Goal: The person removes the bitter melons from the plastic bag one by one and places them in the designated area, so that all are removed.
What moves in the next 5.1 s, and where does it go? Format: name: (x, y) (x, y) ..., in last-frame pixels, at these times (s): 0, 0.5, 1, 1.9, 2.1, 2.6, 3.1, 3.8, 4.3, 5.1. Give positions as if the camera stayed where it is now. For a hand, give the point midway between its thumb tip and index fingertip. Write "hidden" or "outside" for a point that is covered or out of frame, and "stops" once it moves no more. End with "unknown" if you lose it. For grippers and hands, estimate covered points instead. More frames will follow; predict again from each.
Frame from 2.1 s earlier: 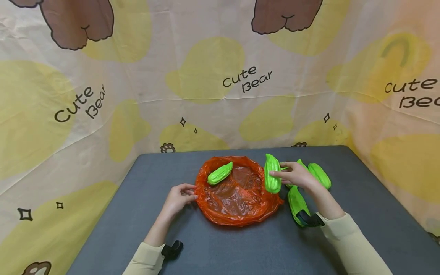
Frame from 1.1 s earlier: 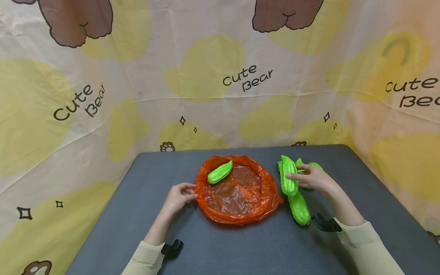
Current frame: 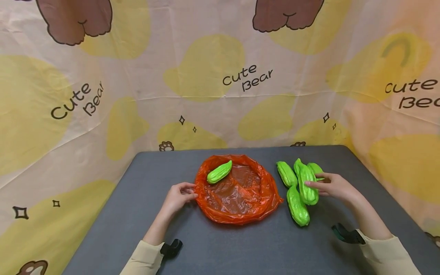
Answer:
green bitter melon: (308, 186) (316, 189) (320, 196) (320, 208) (318, 208) (317, 208) stops
right hand: (309, 180) (317, 183) (322, 190) (320, 201) (319, 200) (318, 200) (316, 200) (318, 199) (321, 194) (308, 183)

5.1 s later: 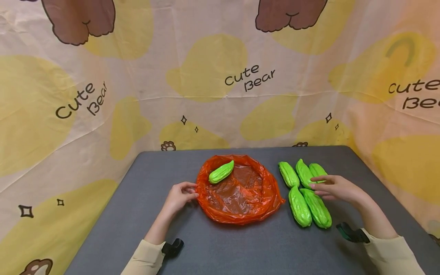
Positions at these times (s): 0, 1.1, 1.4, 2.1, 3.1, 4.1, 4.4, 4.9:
right hand: (310, 183) (281, 173) (276, 171) (262, 168) (244, 166) (230, 167) (228, 168) (224, 170)

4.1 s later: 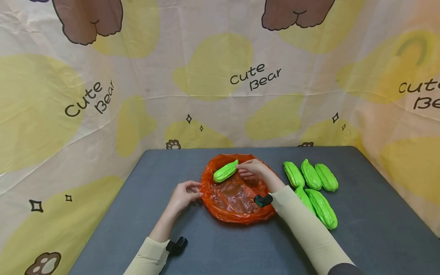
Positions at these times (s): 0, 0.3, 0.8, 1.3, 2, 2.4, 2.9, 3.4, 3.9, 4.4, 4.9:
right hand: (234, 167) (232, 167) (229, 169) (228, 167) (227, 167) (227, 168) (223, 169) (222, 169) (225, 167) (225, 165) (231, 163)

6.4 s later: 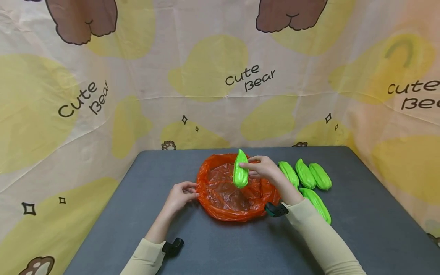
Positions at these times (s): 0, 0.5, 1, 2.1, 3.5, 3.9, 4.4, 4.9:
green bitter melon: (241, 170) (248, 169) (260, 170) (277, 172) (302, 173) (311, 175) (320, 180) (326, 187)
right hand: (242, 163) (249, 162) (262, 163) (279, 165) (303, 166) (312, 168) (321, 172) (329, 179)

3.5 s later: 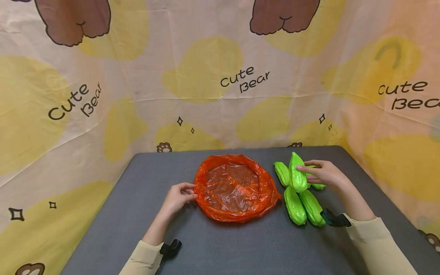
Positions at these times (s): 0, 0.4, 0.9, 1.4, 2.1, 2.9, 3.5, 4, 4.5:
green bitter melon: (298, 173) (307, 175) (315, 179) (322, 187) (329, 196) (332, 206) stops
right hand: (298, 166) (308, 168) (316, 172) (324, 178) (330, 188) (333, 196) (329, 198) stops

